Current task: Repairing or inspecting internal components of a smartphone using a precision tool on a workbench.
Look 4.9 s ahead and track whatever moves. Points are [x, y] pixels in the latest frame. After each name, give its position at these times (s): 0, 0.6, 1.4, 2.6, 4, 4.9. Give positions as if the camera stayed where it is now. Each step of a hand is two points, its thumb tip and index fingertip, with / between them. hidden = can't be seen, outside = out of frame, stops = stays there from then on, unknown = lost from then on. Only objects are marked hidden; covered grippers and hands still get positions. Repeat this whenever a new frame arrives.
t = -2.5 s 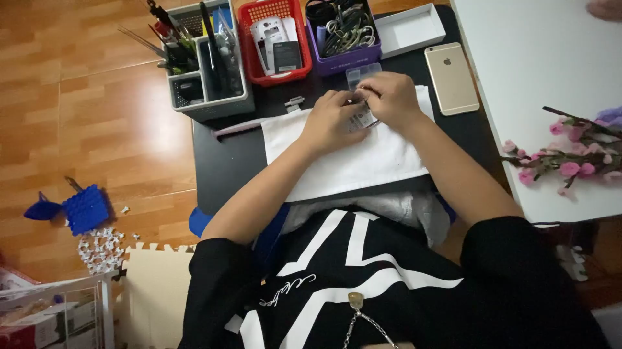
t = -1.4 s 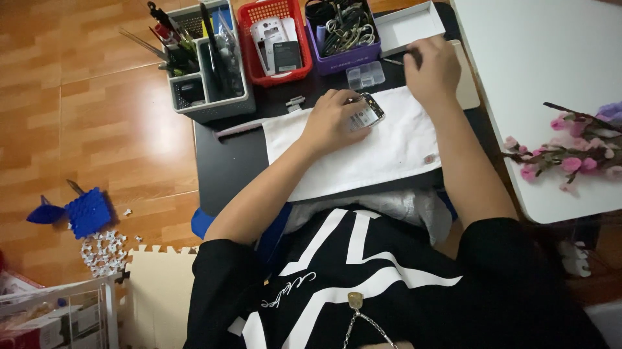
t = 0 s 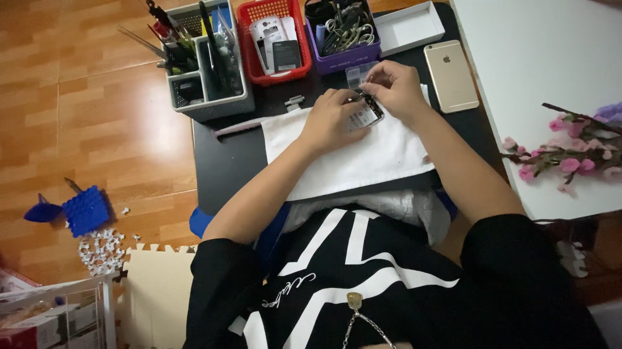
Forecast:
right hand: [361, 87]/[366, 82] [367, 80]/[362, 85] [366, 82]/[371, 70] [360, 88]/[364, 82] stops

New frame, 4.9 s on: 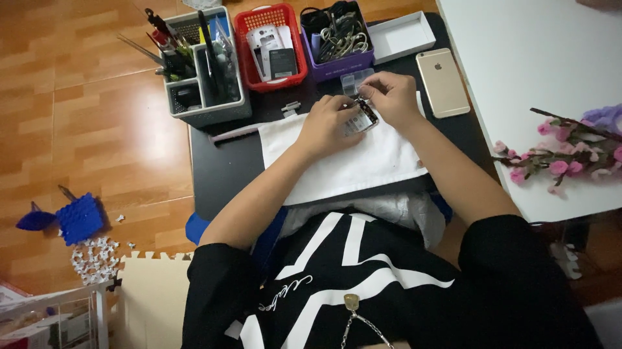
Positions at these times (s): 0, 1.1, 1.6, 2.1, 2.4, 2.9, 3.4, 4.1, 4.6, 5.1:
right hand: [358, 85]/[361, 87] [352, 91]/[351, 81] [352, 91]/[346, 83] [352, 92]/[346, 85] [354, 92]/[345, 86] [355, 87]/[351, 76] [354, 88]/[350, 82] [354, 88]/[349, 85] [353, 90]/[354, 82] [358, 84]/[354, 76]

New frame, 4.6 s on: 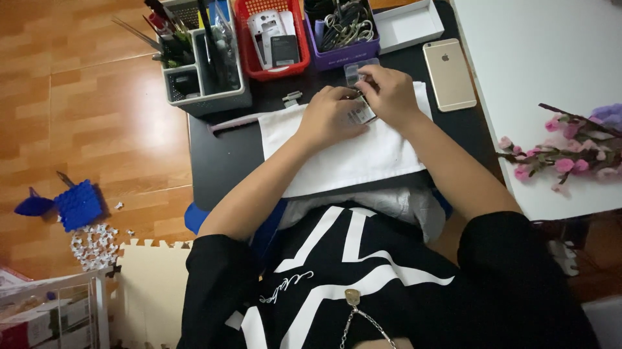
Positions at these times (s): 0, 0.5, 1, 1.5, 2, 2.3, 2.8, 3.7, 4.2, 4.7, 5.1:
left hand: [365, 128]/[361, 105] [366, 132]/[360, 99] [344, 103]/[334, 103] [339, 105]/[327, 108] [336, 101]/[327, 105] [336, 101]/[328, 105] [336, 101]/[326, 105] [331, 101]/[328, 100] [338, 106]/[335, 101] [344, 100]/[353, 97] [344, 102]/[345, 101]
right hand: [358, 80]/[359, 72] [364, 74]/[360, 66] [353, 83]/[354, 78] [352, 84]/[353, 79] [347, 89]/[349, 87] [345, 93]/[346, 88] [346, 94]/[347, 89] [342, 92]/[336, 86] [346, 91]/[338, 88] [350, 90]/[336, 84] [345, 95]/[337, 94]

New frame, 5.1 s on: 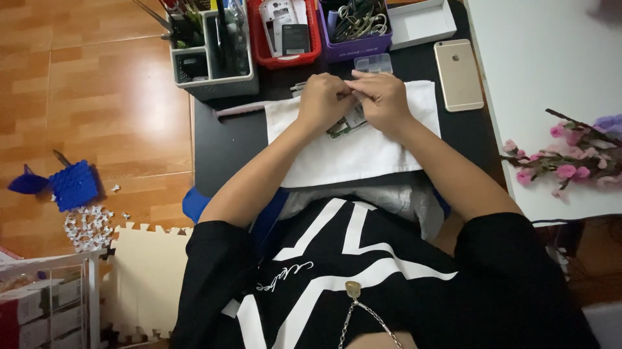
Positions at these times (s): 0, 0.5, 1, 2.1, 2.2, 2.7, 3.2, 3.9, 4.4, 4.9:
right hand: [354, 89]/[346, 87] [354, 84]/[347, 83] [350, 89]/[344, 87] [351, 90]/[357, 95] [351, 88]/[358, 93] [350, 85]/[358, 91] [347, 83]/[352, 88] [349, 83]/[357, 87] [352, 78]/[355, 81] [352, 78]/[356, 81]

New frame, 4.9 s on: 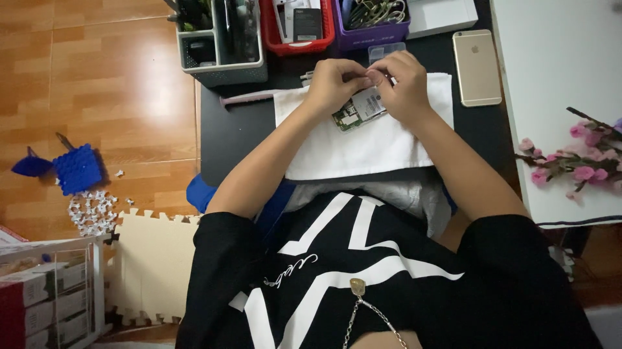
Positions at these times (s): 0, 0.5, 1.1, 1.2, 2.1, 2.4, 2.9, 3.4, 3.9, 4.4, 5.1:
left hand: [372, 79]/[372, 78] [370, 79]/[371, 79] [369, 79]/[368, 85] [369, 77]/[368, 86] [374, 81]/[369, 88] [368, 83]/[364, 86] [371, 82]/[373, 83] [371, 78]/[373, 76] [370, 79]/[366, 82] stops
right hand: [367, 69]/[370, 72] [368, 69]/[371, 74] [367, 71]/[369, 72] [367, 71]/[370, 74] [369, 71]/[377, 83] [366, 75]/[371, 82] [366, 76]/[367, 76] [377, 64]/[373, 58] stops

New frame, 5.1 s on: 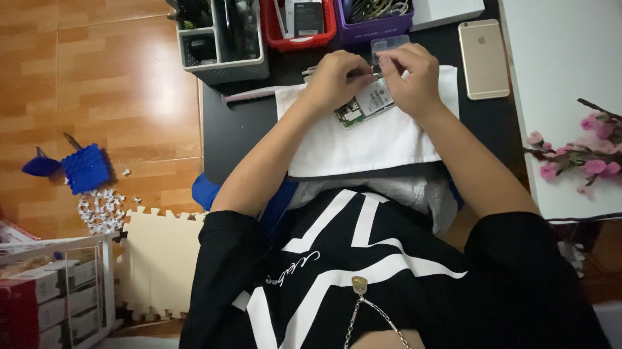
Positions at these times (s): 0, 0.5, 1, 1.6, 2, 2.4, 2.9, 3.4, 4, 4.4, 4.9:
left hand: [373, 78]/[370, 77] [371, 77]/[369, 79] [377, 77]/[377, 76] [372, 76]/[372, 80] [366, 77]/[358, 87] [369, 78]/[359, 86] [371, 72]/[361, 83] [355, 44]/[327, 2] [356, 62]/[350, 66] [348, 60]/[345, 64] [336, 72]/[348, 65]
right hand: [383, 56]/[377, 55] [367, 67]/[369, 70] [383, 64]/[373, 63] [371, 67]/[374, 76] [386, 81]/[370, 80] [375, 71]/[368, 74] [372, 69]/[373, 72] [405, 45]/[399, 44] [396, 65]/[393, 72] [391, 68]/[387, 69] [390, 66]/[388, 65]

